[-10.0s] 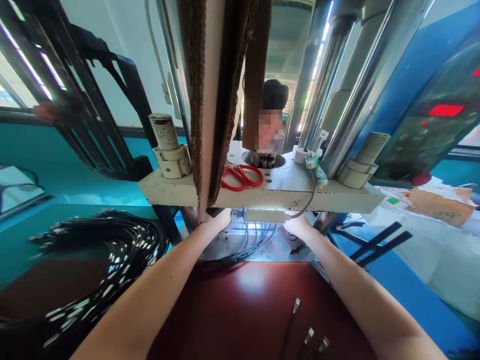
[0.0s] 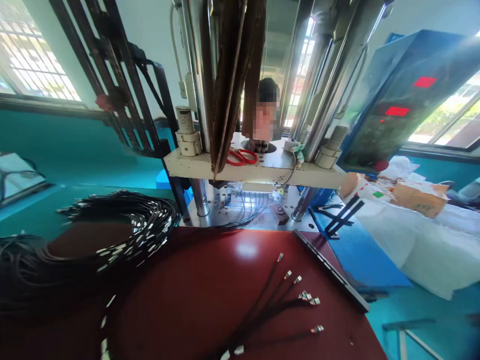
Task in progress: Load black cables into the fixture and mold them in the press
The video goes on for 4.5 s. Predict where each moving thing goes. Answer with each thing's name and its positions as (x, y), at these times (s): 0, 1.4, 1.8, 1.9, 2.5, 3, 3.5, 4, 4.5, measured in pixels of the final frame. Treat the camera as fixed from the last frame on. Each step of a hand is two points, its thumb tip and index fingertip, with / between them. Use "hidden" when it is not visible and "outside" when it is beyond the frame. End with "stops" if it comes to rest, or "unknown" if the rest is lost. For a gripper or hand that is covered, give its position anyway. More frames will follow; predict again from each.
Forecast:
bunch of black cables with metal plugs: (253, 320) (253, 320) (253, 320) (253, 320) (262, 320) (261, 302) outside outside (271, 358)

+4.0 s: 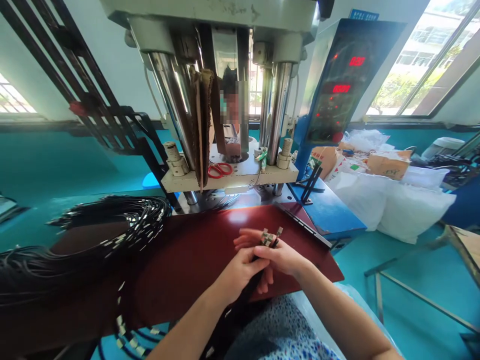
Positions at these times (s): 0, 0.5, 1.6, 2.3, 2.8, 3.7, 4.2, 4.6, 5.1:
bunch of black cables with metal plugs: (246, 285) (252, 278) (241, 285) (249, 281) (247, 283) (245, 279) stops
long dark metal fixture bar: (305, 226) (305, 226) (270, 232) (264, 231) (264, 232) stops
left hand: (270, 259)/(271, 270) (277, 246)/(277, 255) (266, 255)/(262, 260) (273, 261)/(268, 264) (272, 254)/(267, 258) (264, 248)/(261, 255) (259, 243)/(255, 247) (262, 247)/(258, 252) (260, 247)/(259, 247)
right hand: (260, 245)/(246, 230) (251, 226)/(242, 231) (277, 244)/(272, 247) (272, 242)/(264, 250) (272, 242)/(265, 250) (268, 244)/(261, 234) (273, 243)/(266, 232) stops

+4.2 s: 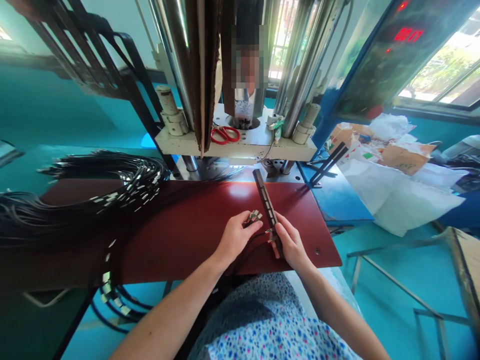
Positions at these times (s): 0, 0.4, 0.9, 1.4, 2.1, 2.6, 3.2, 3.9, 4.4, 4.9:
bunch of black cables with metal plugs: (240, 250) (241, 250) (243, 252) (242, 252) (242, 253) (242, 254) (233, 257) (239, 259) stops
left hand: (262, 222)/(257, 225) (265, 226)/(260, 230) (263, 226)/(261, 226) (263, 226)/(259, 223) (267, 225)/(263, 231) (267, 224)/(259, 231) (252, 215)/(251, 218) (255, 223)/(251, 224) stops

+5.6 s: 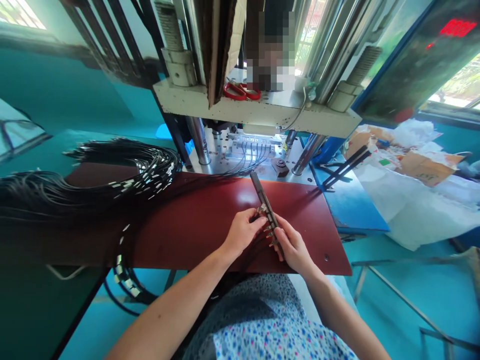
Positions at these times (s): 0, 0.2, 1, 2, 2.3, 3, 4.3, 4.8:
bunch of black cables with metal plugs: (247, 256) (246, 256) (246, 251) (242, 251) (239, 253) (235, 250) (239, 222) (239, 222)
left hand: (266, 216)/(265, 222) (257, 209)/(257, 210) (262, 210)/(259, 220) (256, 209)/(251, 215) (244, 205)/(240, 210) (249, 205)/(245, 207) (235, 178)/(236, 169) (234, 176)/(236, 166)

